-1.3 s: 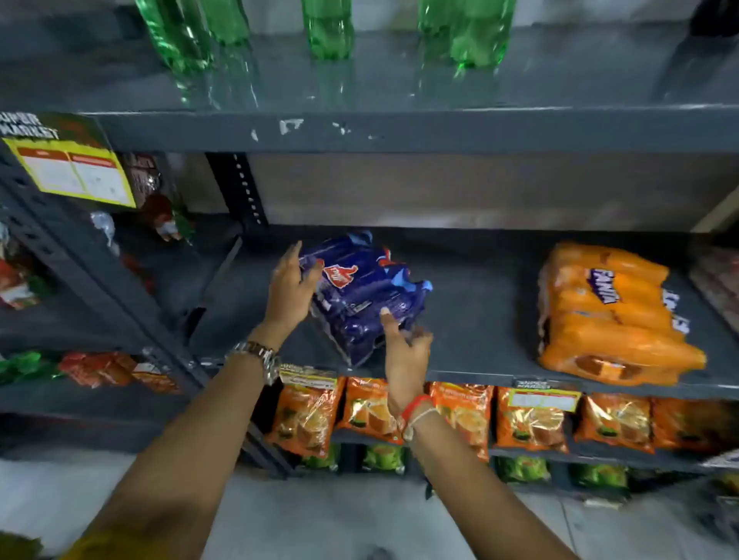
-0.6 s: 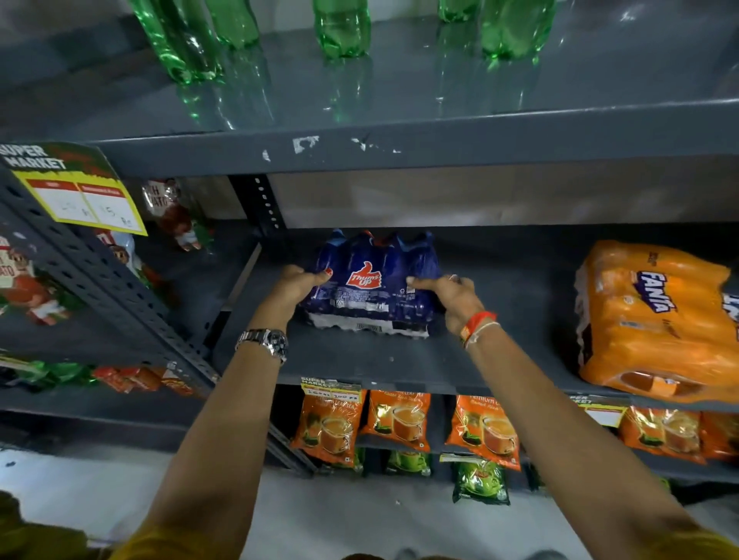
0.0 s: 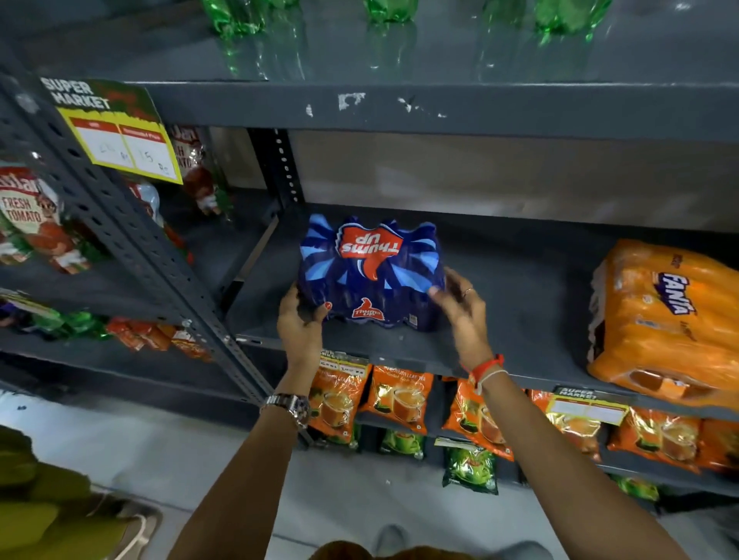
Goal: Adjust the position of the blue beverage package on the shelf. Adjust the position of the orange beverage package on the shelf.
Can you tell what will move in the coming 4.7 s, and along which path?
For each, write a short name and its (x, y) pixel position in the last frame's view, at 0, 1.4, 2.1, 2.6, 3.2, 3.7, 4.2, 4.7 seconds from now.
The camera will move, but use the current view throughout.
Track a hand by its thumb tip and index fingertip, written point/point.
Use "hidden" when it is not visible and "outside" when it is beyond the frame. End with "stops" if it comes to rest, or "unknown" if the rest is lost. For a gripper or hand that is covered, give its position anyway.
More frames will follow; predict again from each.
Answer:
blue Thums Up bottle pack: (371, 271) (375, 258) (353, 274) (357, 279) stops
orange Fanta bottle pack: (670, 322) (670, 322) (670, 322) (683, 322) (684, 297) (706, 287) (672, 291) (681, 293)
left hand: (327, 307)/(305, 287) (336, 278)/(315, 271) (298, 282)/(288, 272) (536, 318)/(523, 270) (641, 220)/(613, 222) (659, 277)/(640, 268) (631, 318)/(585, 277) (715, 330)/(672, 318)
right hand: (428, 291)/(439, 272) (426, 240)/(443, 239) (407, 281)/(421, 277) (654, 359)/(638, 379) outside outside outside outside

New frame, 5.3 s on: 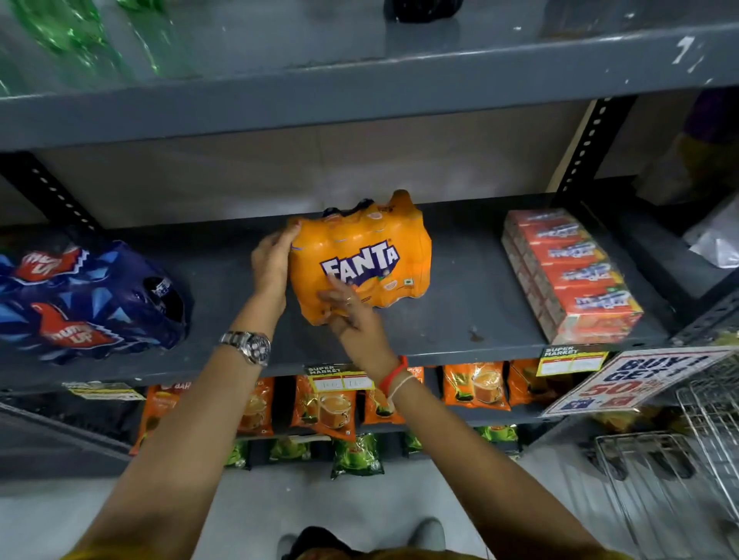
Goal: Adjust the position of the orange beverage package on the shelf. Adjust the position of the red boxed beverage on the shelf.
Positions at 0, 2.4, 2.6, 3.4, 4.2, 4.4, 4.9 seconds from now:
orange Fanta bottle pack: (359, 259) (322, 278) stops
red Maaza juice carton pack: (570, 275) (547, 270) (559, 263) (536, 272) (559, 269) (556, 267) (549, 267)
left hand: (300, 224)/(298, 232) (550, 218)/(535, 225) (515, 230)/(488, 233) (497, 297)/(461, 278) (560, 254)/(562, 234) (545, 245)/(520, 221) (508, 262)/(491, 261)

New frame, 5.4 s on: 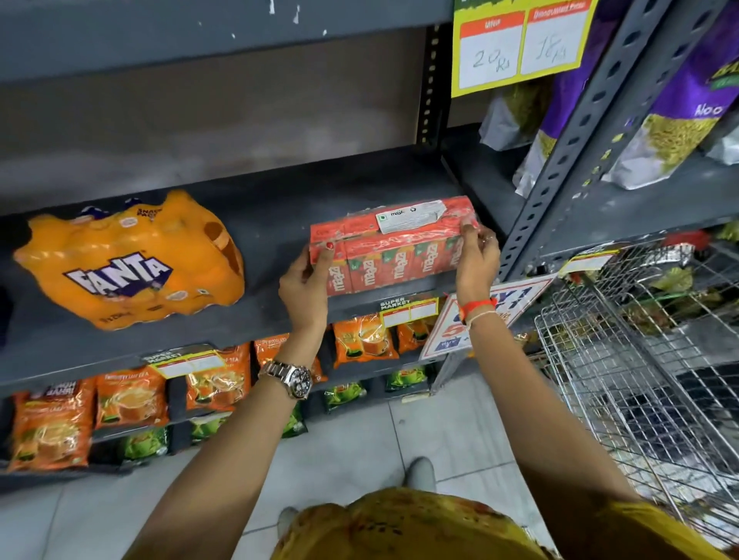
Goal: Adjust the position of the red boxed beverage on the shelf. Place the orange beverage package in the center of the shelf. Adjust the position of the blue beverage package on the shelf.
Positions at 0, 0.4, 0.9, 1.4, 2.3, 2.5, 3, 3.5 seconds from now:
orange Fanta bottle pack: (135, 262) (135, 262) (135, 262) (148, 260) (116, 282) (117, 284) (107, 285) (92, 290)
red Maaza juice carton pack: (394, 246) (397, 250) (416, 245) stops
left hand: (328, 250)/(330, 250) (332, 256)/(331, 254) (183, 323)/(155, 323) (72, 283)/(64, 279) (47, 312)/(51, 298) (47, 312)/(49, 299) (45, 312)/(58, 300) outside
right hand: (469, 223)/(466, 228) (470, 225)/(466, 227) (368, 322)/(367, 308) (203, 249)/(218, 247) (163, 273)/(209, 266) (186, 278)/(211, 266) (188, 279)/(211, 266) (60, 352)/(86, 355)

